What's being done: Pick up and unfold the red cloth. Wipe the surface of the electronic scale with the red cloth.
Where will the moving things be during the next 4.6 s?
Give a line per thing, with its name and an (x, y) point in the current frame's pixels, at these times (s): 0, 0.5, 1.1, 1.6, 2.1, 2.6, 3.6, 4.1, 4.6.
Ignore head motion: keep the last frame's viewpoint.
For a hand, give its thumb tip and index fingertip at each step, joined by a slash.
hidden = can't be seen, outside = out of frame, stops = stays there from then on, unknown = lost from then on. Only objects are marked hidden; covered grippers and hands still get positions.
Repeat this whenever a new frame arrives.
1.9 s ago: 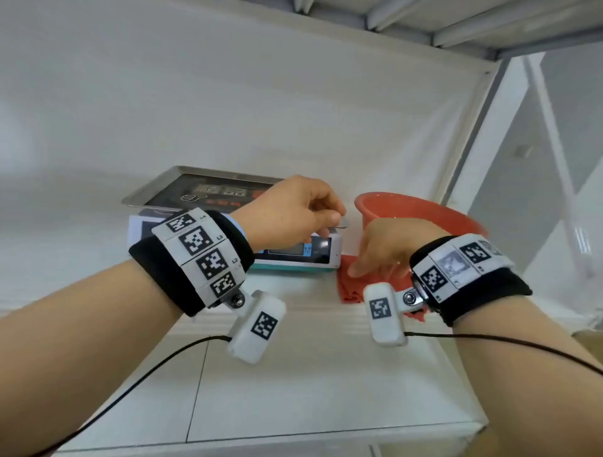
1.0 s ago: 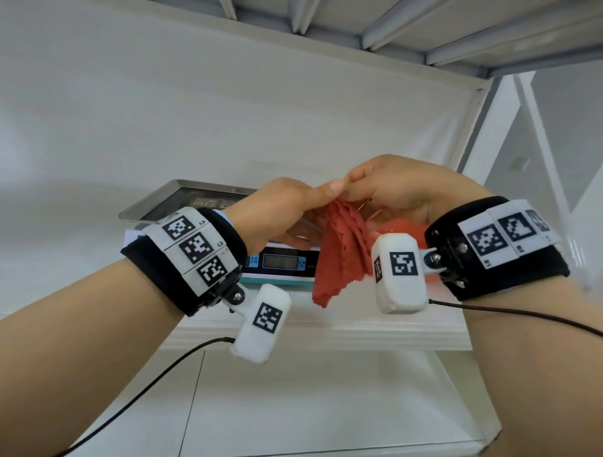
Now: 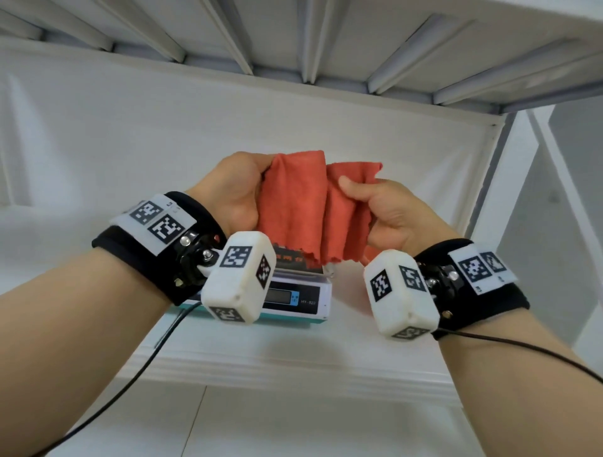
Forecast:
red cloth: (318, 207) (312, 190) (276, 174) (311, 200) (309, 212) (306, 205) (289, 222) (291, 222) (279, 217)
left hand: (283, 164)/(307, 172) (286, 167)/(292, 180) (260, 141)/(278, 139) (215, 159)/(225, 164) (175, 169)/(187, 192) (172, 169)/(184, 182) (169, 179)/(180, 200) (170, 179)/(180, 200) (188, 175)/(191, 203)
right hand: (338, 180)/(328, 181) (334, 152)/(317, 153) (267, 158)/(258, 160) (301, 189)/(311, 182) (306, 203)/(312, 207) (305, 217)/(312, 210) (280, 227)/(286, 224) (276, 228)/(287, 225) (269, 219)/(272, 220)

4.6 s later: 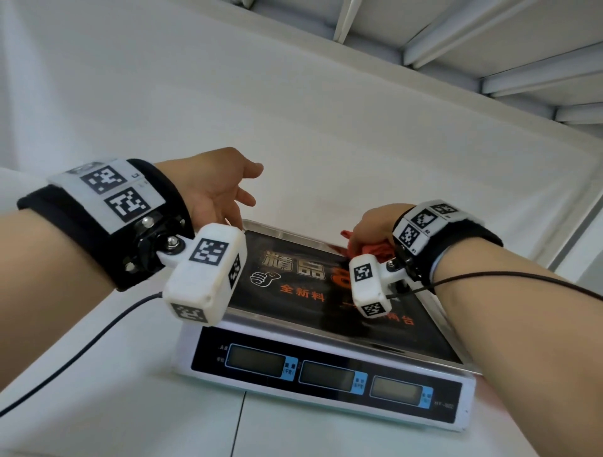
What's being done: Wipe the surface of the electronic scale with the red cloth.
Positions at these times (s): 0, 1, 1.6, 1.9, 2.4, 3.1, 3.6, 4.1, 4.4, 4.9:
red cloth: (373, 250) (336, 236) (323, 237) (292, 236) (271, 233) (269, 225) (263, 235) (275, 235) (275, 223) (273, 232)
left hand: (263, 176)/(253, 212) (261, 180)/(250, 214) (255, 180)/(246, 214) (251, 178)/(245, 214) (249, 182)/(242, 215) (237, 178)/(232, 208) (234, 187)/(228, 218) (229, 204)/(225, 227) (233, 199)/(224, 227) (231, 193)/(221, 230)
right hand: (356, 249)/(362, 251) (322, 230)/(321, 229) (315, 235)/(322, 238) (289, 238)/(290, 236) (260, 235)/(271, 233) (266, 231)/(265, 228) (253, 240)/(251, 239) (263, 239)/(250, 232) (273, 230)/(268, 227) (259, 235)/(262, 230)

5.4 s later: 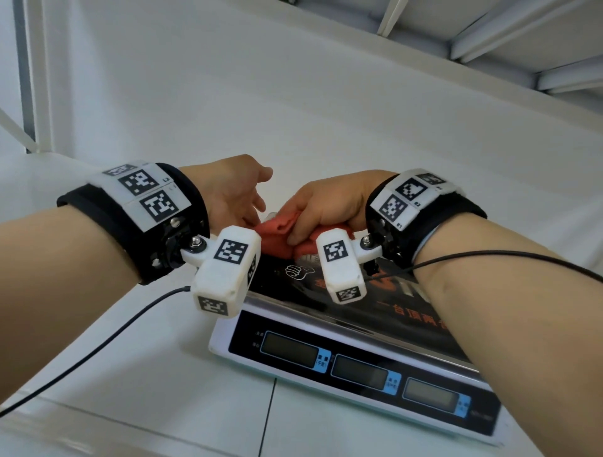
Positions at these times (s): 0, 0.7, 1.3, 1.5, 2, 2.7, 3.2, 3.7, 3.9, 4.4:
red cloth: (287, 239) (327, 216) (313, 228) (298, 229) (352, 230) (349, 235) (349, 233) (359, 255) (374, 242) (384, 263)
left hand: (271, 178)/(264, 217) (279, 173)/(274, 207) (283, 171)/(275, 206) (283, 173)/(277, 207) (291, 162)/(279, 196) (313, 161)/(298, 196) (314, 163)/(300, 198) (339, 171)/(322, 207) (343, 170)/(325, 204) (356, 175)/(336, 209)
right hand: (297, 244)/(277, 244) (331, 221)/(324, 215) (294, 225)/(301, 226) (284, 231)/(288, 230) (347, 228)/(344, 225) (341, 232)/(344, 233) (357, 242)/(345, 237) (362, 264)/(351, 258) (378, 250)/(373, 247) (384, 268)/(384, 265)

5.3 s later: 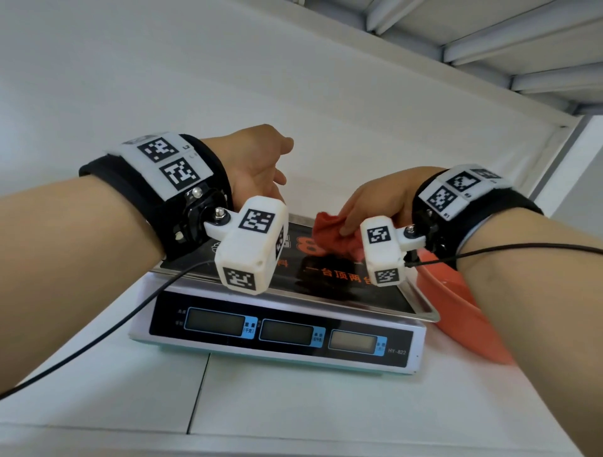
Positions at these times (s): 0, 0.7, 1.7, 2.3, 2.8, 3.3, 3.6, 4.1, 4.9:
red cloth: (339, 236) (359, 239) (371, 241) (364, 244) (366, 248) (369, 251) (360, 250) (374, 251) (378, 255)
left hand: (295, 153)/(284, 191) (292, 157)/(281, 193) (317, 160)/(303, 196) (299, 156)/(288, 194) (320, 165)/(306, 203) (305, 167)/(292, 204) (282, 157)/(275, 196) (290, 162)/(284, 201) (340, 176)/(329, 216)
right hand: (345, 238)/(344, 237) (361, 237)/(349, 240) (369, 236)/(353, 242) (361, 250)/(349, 248) unknown

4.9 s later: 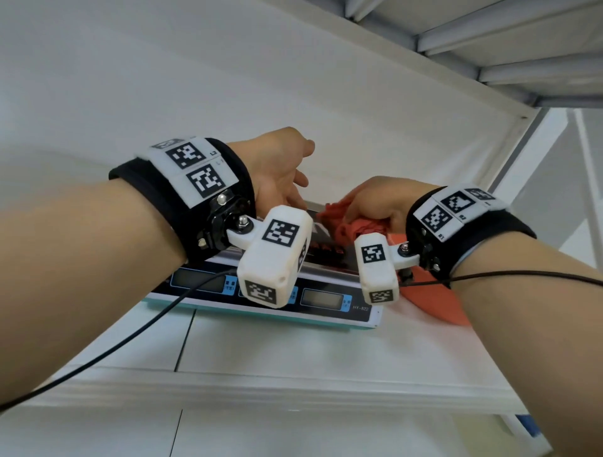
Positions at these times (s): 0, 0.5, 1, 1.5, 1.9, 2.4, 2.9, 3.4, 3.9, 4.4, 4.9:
red cloth: (349, 227) (344, 233) (343, 242) (366, 249) (347, 237) (335, 234) (318, 226) (302, 223) (293, 221) (278, 218) (266, 209)
left hand: (313, 153)/(304, 191) (315, 153)/(306, 190) (317, 153)/(306, 190) (310, 153)/(300, 189) (295, 146)/(287, 186) (284, 145)/(278, 184) (258, 137)/(254, 177) (225, 132)/(226, 173) (215, 135)/(212, 176) (199, 132)/(201, 171) (191, 130)/(189, 160)
right hand: (345, 231)/(336, 228) (340, 230)/(334, 229) (336, 242)/(334, 239) (358, 268)/(355, 253) (336, 238)/(337, 233) (322, 242)/(324, 234) (310, 233)/(312, 223) (299, 222)/(300, 220) (288, 225)/(287, 220) (277, 222)/(265, 221) (270, 224)/(256, 216)

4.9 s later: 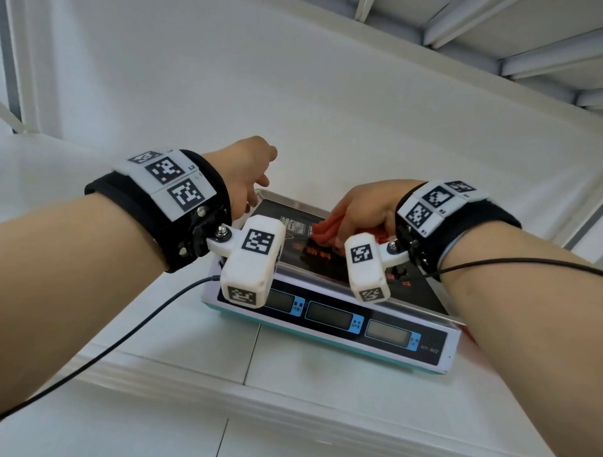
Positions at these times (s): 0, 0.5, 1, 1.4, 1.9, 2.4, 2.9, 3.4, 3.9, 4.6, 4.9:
red cloth: (334, 233) (318, 229) (314, 224) (309, 223) (304, 222) (282, 219) (277, 217) (269, 220) (282, 234) (296, 219) (298, 218)
left hand: (273, 155)/(265, 181) (265, 160)/(260, 192) (260, 161)/(257, 196) (259, 161)/(256, 195) (252, 176)/(241, 200) (245, 163)/(240, 201) (236, 157)/(237, 203) (234, 153)/(238, 204) (240, 157)/(237, 203) (251, 178)/(246, 218) (253, 179)/(250, 219)
right hand: (337, 248)/(323, 239) (326, 244)/(309, 237) (318, 237)/(300, 232) (300, 229)/(287, 226) (297, 227)/(274, 222) (286, 223)/(256, 225) (277, 218)/(259, 223) (287, 220)/(248, 228) (294, 239)/(266, 249) (313, 226)/(277, 226) (308, 225)/(289, 206)

